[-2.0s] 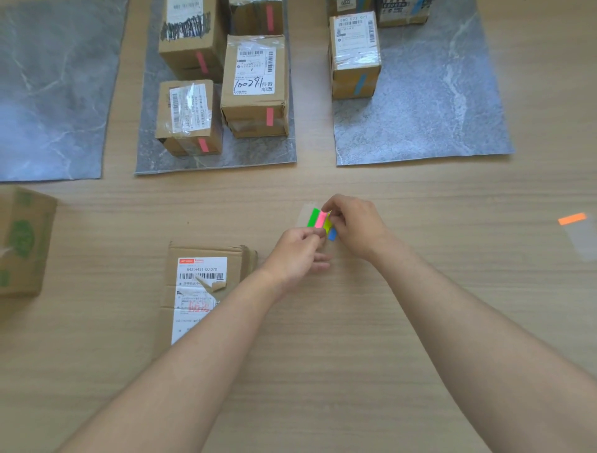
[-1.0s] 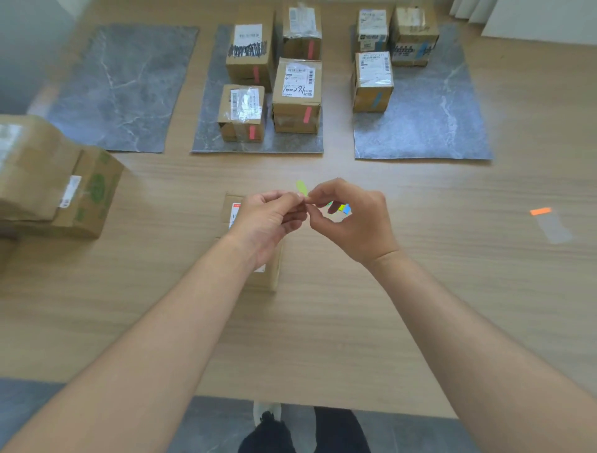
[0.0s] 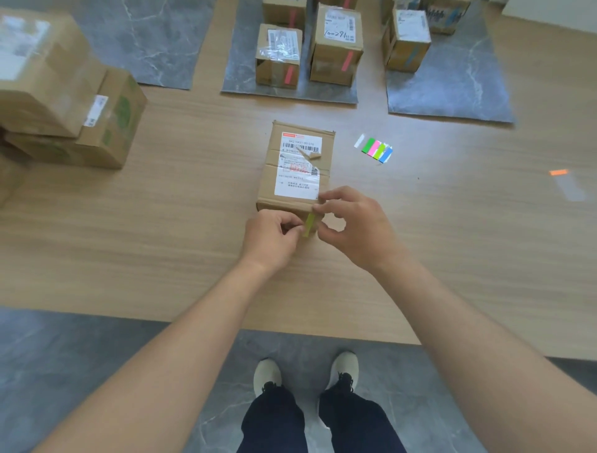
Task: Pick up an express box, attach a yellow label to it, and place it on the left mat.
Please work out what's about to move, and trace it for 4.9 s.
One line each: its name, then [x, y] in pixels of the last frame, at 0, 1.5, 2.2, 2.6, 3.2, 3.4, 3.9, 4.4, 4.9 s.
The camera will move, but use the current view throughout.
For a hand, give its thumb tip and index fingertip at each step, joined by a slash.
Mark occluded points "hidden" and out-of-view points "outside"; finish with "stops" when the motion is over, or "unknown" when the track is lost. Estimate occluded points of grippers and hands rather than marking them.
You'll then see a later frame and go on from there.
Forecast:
cardboard box with torn red-and-white shipping label: [297, 174] [276, 91] outside outside outside outside stops
yellow sticky label: [310, 223] [298, 147] outside outside outside outside outside stops
left hand: [303, 228]/[307, 232] [191, 72]/[237, 79] outside outside outside outside outside outside unknown
right hand: [321, 223]/[317, 211] [321, 95]/[299, 107] outside outside outside outside outside outside outside

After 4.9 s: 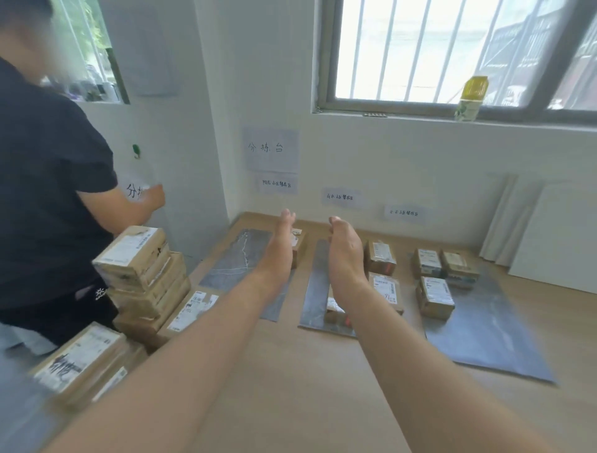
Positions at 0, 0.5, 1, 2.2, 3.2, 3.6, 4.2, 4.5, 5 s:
cardboard box with QR-code shipping label: [194, 313] [194, 313] [194, 313] [209, 325] [281, 344] [339, 386] [348, 422] stops
left hand: [284, 210]/[294, 211] [193, 264]/[233, 263] [130, 294]/[169, 294] [143, 322]/[165, 329] [232, 329]/[252, 348] [307, 375]/[327, 394] [325, 404]/[341, 422] [325, 376]/[337, 390] [399, 361]/[411, 373]
right hand: [337, 222]/[327, 230] [258, 282]/[251, 276] [205, 309]/[191, 311] [191, 339]/[178, 341] [278, 371]/[263, 374] [370, 411]/[363, 424] [377, 437]/[372, 448] [393, 432]/[395, 444] [445, 415]/[441, 406]

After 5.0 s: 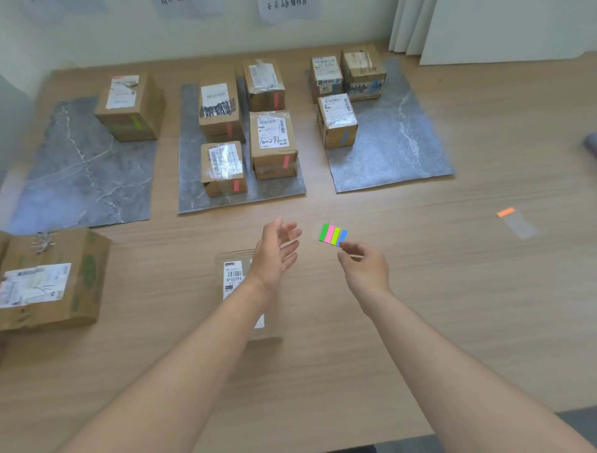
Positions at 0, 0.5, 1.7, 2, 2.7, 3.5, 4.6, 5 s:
yellow sticky label: hidden hidden [335, 238] [334, 239] [353, 215] [287, 275] [269, 352] [269, 341]
left hand: [280, 221]/[300, 226] [317, 220]/[330, 227] [329, 255]/[328, 246] [331, 260]/[331, 242] [336, 260]/[335, 236] [288, 276]/[288, 282] [261, 349]/[265, 354] [226, 360]/[229, 364]
right hand: [344, 252]/[340, 245] [344, 246]/[342, 238] [338, 237]/[341, 236] [337, 238]/[339, 238] [362, 209]/[360, 213] [297, 290]/[293, 285] [268, 349]/[266, 332] [276, 342]/[274, 330]

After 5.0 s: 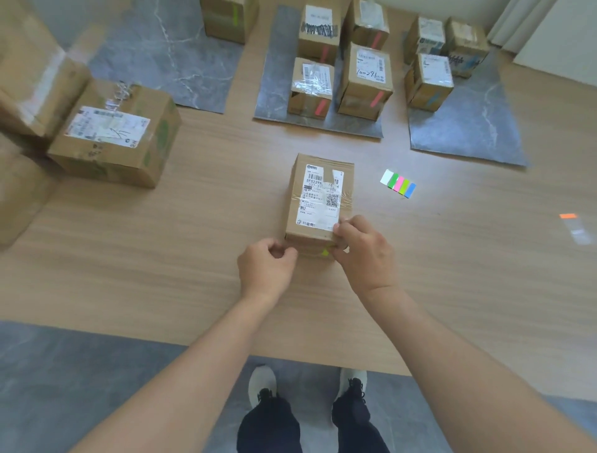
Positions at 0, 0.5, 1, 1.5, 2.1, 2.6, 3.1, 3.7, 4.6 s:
cardboard box with QR-code shipping label: [320, 203] [318, 208] [330, 140] outside outside [203, 39] [202, 52] stops
yellow sticky label: [326, 252] [322, 254] [341, 195] [362, 56] [212, 32] [202, 68] [203, 79] stops
left hand: [289, 250]/[289, 256] [280, 210]/[307, 209] [281, 110]/[320, 122] outside outside outside/[175, 11] [149, 2]/[153, 17] outside outside/[22, 91]
right hand: [337, 252]/[341, 238] [344, 229]/[355, 213] [387, 147]/[374, 137] outside outside [211, 32]/[209, 25] [211, 23]/[222, 27] outside [127, 106]/[117, 104]

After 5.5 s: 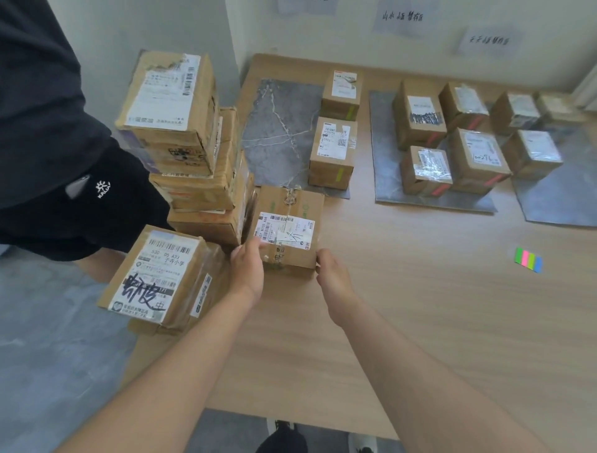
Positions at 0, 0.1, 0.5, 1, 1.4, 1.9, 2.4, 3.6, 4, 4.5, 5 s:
wide cardboard box with green print and tape: [285, 230] [291, 235] [329, 264] [431, 275] [467, 301] stops
yellow sticky label: hidden hidden hidden hidden hidden hidden hidden [532, 264] [531, 263] [561, 243] [582, 246]
left hand: [255, 239]/[271, 244] [256, 240]/[273, 249] [292, 258]/[307, 275] [410, 279]/[414, 293] [460, 316]/[475, 327] [473, 276]/[472, 280] [558, 258]/[539, 257] [546, 252]/[557, 256] [544, 276]/[531, 265] [546, 281]/[533, 266] [571, 251]/[574, 258]
right hand: [318, 254]/[300, 261] [326, 258]/[305, 263] [377, 283]/[361, 296] [515, 305]/[494, 319] [545, 327]/[520, 334] [580, 315]/outside [579, 292]/[569, 281] [538, 259]/[535, 263] [539, 256]/[531, 259] [570, 243]/[566, 244] [591, 257]/outside

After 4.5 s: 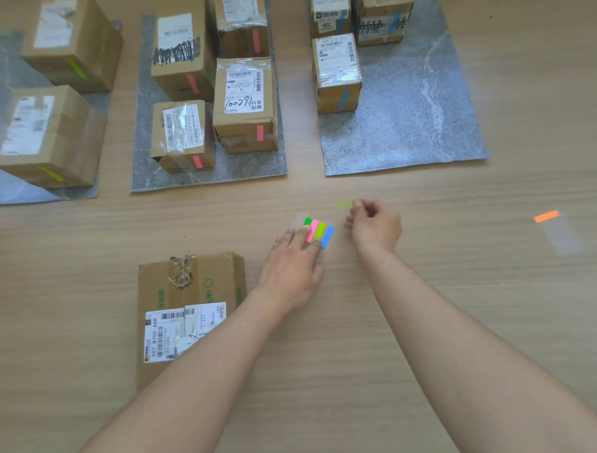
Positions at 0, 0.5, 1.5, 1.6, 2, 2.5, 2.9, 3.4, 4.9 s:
wide cardboard box with green print and tape: [188, 324] [188, 324] [188, 324] [188, 324] [188, 324] [188, 324] [188, 324] [177, 323] outside
yellow sticky label: [346, 205] [299, 231] [199, 429] [204, 418] [214, 399] [209, 394] [211, 386] [192, 400] outside
left hand: [316, 264]/[318, 241] [289, 239]/[299, 247] [196, 426]/[194, 432] [202, 417]/[202, 419] [207, 399]/[209, 400] [201, 399]/[201, 400] [106, 407]/[113, 398] [96, 379]/[125, 388] outside
right hand: [357, 203]/[351, 205] [308, 245]/[309, 239] [241, 396]/[213, 373] [240, 394]/[218, 373] [223, 389]/[222, 383] [225, 381]/[227, 385] [238, 381]/[224, 384] [222, 363]/[208, 363] outside

